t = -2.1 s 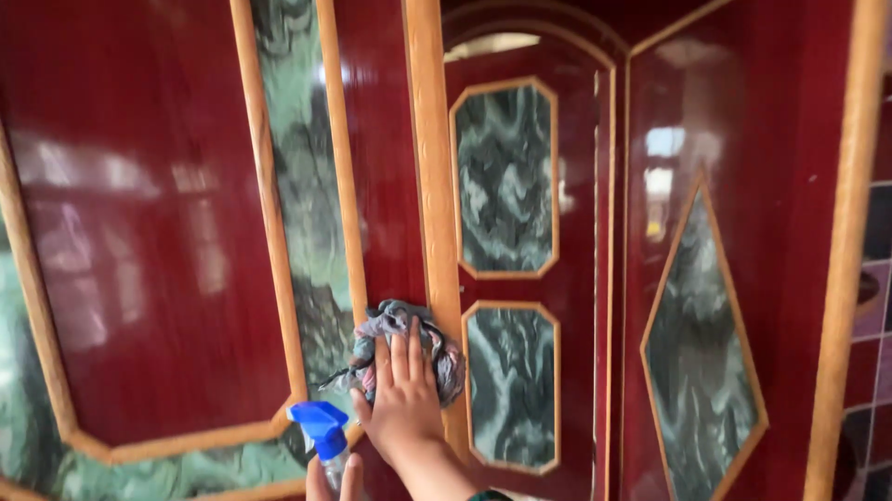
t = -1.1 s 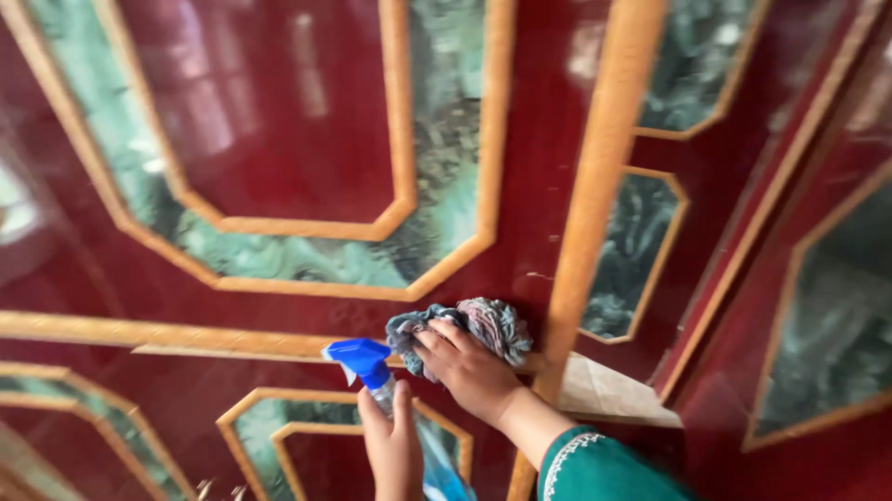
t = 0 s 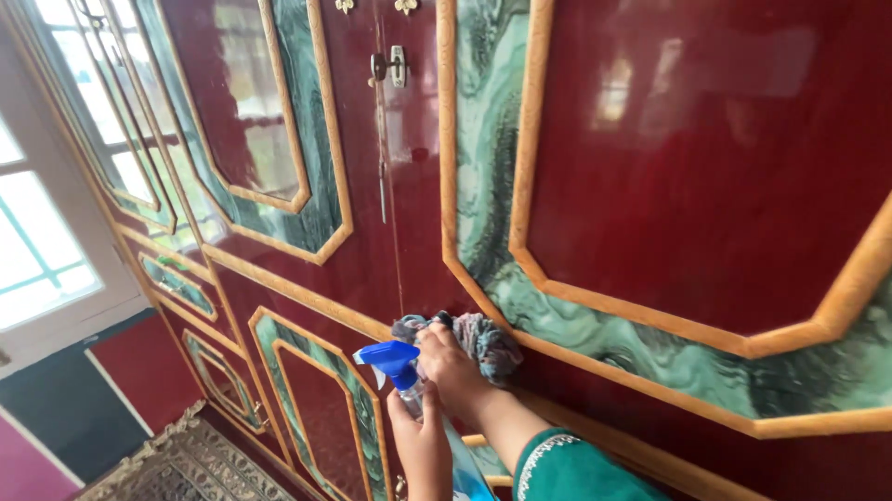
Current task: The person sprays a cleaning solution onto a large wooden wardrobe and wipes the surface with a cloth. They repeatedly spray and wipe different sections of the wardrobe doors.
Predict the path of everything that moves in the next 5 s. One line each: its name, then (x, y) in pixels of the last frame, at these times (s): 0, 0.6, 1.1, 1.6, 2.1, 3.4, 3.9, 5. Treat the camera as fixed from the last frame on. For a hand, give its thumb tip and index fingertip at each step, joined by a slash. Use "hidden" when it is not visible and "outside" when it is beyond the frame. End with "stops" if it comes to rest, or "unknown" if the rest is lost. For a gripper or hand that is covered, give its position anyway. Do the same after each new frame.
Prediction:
clear spray bottle with blue trigger head: (425, 424) (440, 432) outside outside outside (832, 182) outside outside
grey and pink cleaning cloth: (460, 344) (475, 340) (621, 413) (827, 455) outside outside outside hidden
left hand: (427, 387)/(419, 384) (436, 384)/(430, 385) (569, 450)/(554, 445) (745, 498)/(723, 482) outside outside/(831, 73) outside outside
right hand: (420, 364)/(413, 346) (448, 370)/(445, 364) (575, 443)/(559, 422) (761, 496)/(736, 486) outside outside outside unknown

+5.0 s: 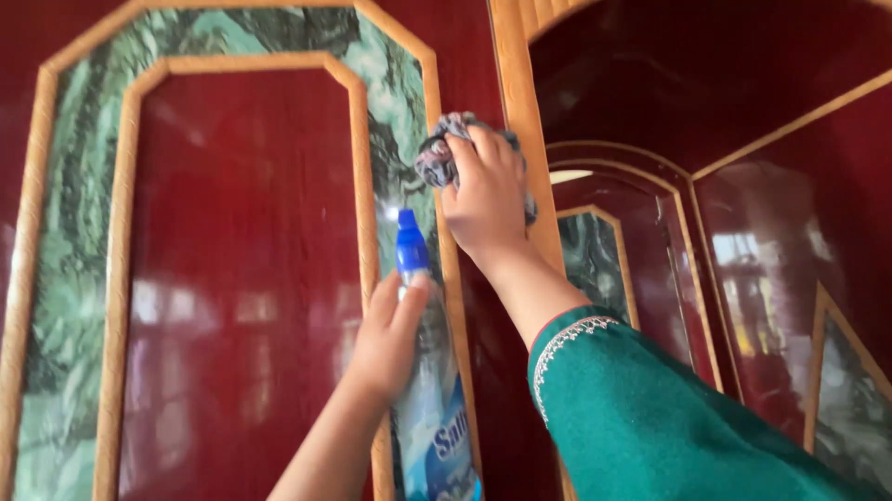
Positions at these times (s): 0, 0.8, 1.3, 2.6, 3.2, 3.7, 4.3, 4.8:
clear spray bottle with blue trigger head: (425, 365) (407, 364) outside outside hidden outside outside outside
grey and pink cleaning cloth: (471, 160) (479, 305) outside outside outside outside outside outside
left hand: (427, 280)/(419, 267) (399, 267)/(411, 268) outside outside outside outside outside outside
right hand: (451, 181)/(448, 138) (463, 337)/(453, 293) outside/(488, 485) outside outside outside outside outside

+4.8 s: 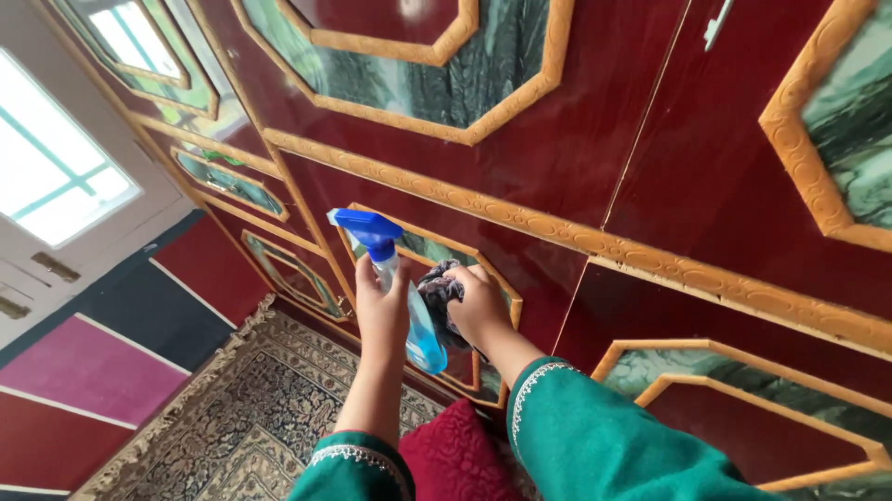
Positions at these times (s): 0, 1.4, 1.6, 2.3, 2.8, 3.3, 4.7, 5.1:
clear spray bottle with blue trigger head: (403, 292) (413, 287) (408, 283) (443, 328) (432, 320) (418, 306) (437, 390) (435, 406)
grey and pink cleaning cloth: (445, 295) (484, 259) (480, 262) (488, 292) (481, 301) (486, 271) (508, 351) (490, 354)
left hand: (410, 256)/(387, 248) (422, 246)/(396, 241) (418, 245)/(394, 240) (463, 294)/(460, 281) (445, 307)/(443, 295) (423, 291)/(425, 278) (445, 379)/(421, 333) (442, 386)/(444, 369)
right hand: (456, 298)/(444, 277) (501, 258)/(499, 234) (498, 268)/(499, 243) (485, 325)/(493, 288) (473, 323)/(466, 301) (497, 285)/(461, 263) (513, 382)/(510, 352) (492, 384)/(496, 349)

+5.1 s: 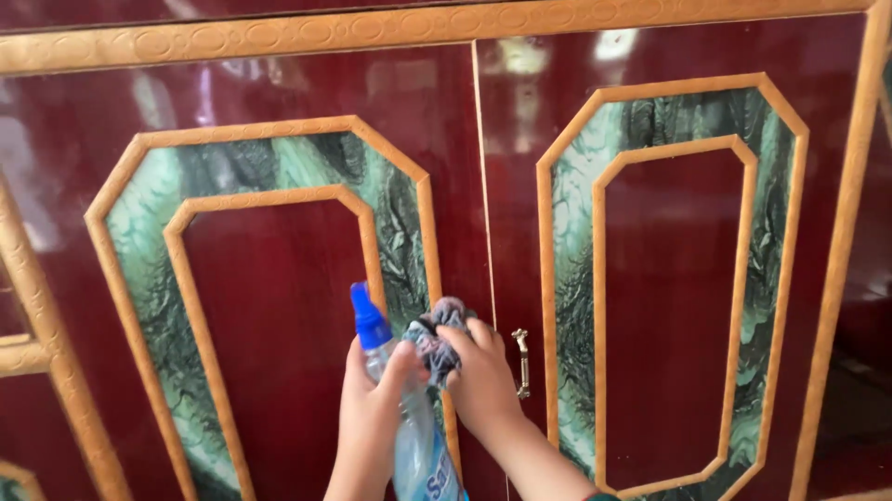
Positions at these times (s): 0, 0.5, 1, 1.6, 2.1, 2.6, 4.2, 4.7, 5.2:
clear spray bottle with blue trigger head: (407, 411) (330, 384) (337, 368) (519, 368) (571, 366) (598, 375) hidden (411, 346) (377, 356)
grey and pink cleaning cloth: (440, 340) (425, 358) (424, 330) (474, 332) hidden hidden (524, 289) (480, 103) (446, 202)
left hand: (406, 344)/(395, 335) (332, 321)/(306, 285) (364, 315)/(345, 298) (555, 364)/(533, 312) (608, 373)/(600, 343) (644, 385)/(621, 338) unknown
right hand: (463, 381)/(443, 331) (460, 383)/(429, 338) (462, 363)/(433, 313) (496, 348)/(497, 319) unknown

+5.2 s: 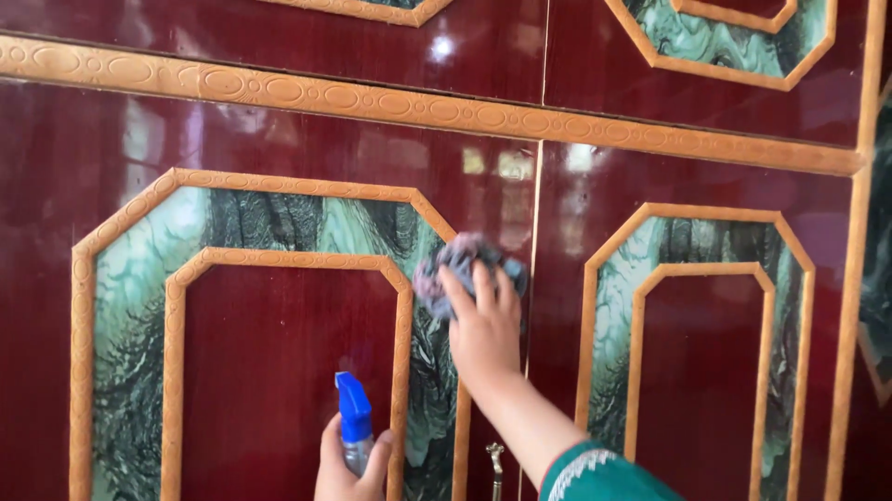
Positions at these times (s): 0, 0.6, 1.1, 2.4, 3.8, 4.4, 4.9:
clear spray bottle with blue trigger head: (357, 445) (353, 368) (390, 332) (377, 390) (153, 423) outside outside
grey and pink cleaning cloth: (467, 277) (460, 199) (458, 260) (461, 320) (259, 429) (324, 314) outside
left hand: (389, 436)/(351, 415) (376, 315)/(348, 279) (416, 262)/(378, 236) (394, 370)/(361, 333) (185, 405)/(128, 368) (204, 452)/(141, 429) (209, 472)/(141, 448)
right hand: (460, 318)/(443, 273) (453, 237)/(441, 181) (458, 303)/(448, 254) (463, 357)/(469, 310) (257, 469)/(218, 462) (304, 366)/(286, 304) outside

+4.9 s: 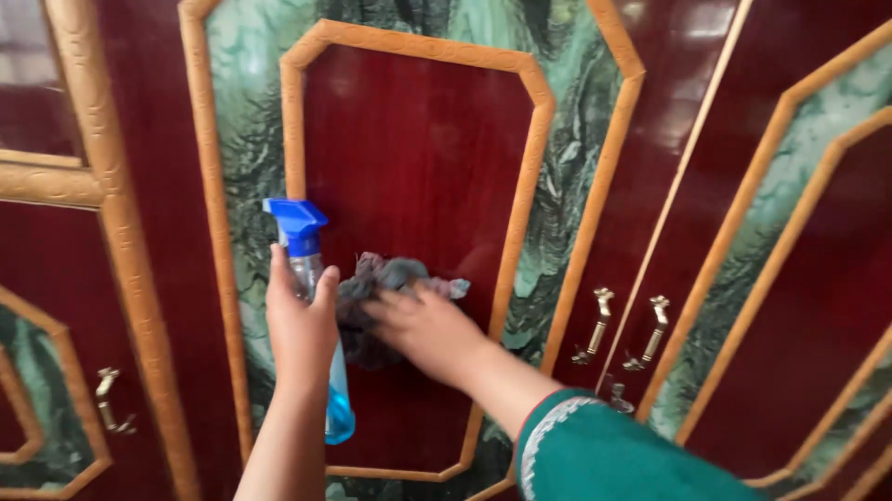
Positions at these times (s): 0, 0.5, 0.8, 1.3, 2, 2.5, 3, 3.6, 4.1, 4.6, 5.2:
clear spray bottle with blue trigger head: (318, 320) (288, 319) (260, 333) (294, 323) (269, 355) (277, 359) (243, 362) (258, 466) outside outside outside
grey and pink cleaning cloth: (390, 306) (381, 155) (356, 259) (444, 296) (384, 349) (390, 290) (356, 388) (394, 309) (359, 409) (344, 429) (336, 439)
left hand: (334, 268)/(274, 240) (302, 262)/(237, 241) (270, 280)/(200, 259) (307, 270)/(245, 245) (280, 308)/(217, 287) (284, 316)/(223, 291) (254, 328)/(181, 308) (267, 425)/(248, 421) (286, 490)/(267, 496) outside outside
right hand: (395, 330)/(375, 323) (361, 199)/(333, 135) (322, 308)/(306, 267) (432, 311)/(418, 299) (372, 388)/(352, 367) (374, 305)/(357, 288) (349, 422)/(334, 413) (391, 330)/(371, 307) (345, 442)/(338, 438) (324, 465)/(323, 457) (321, 483)/(311, 467)

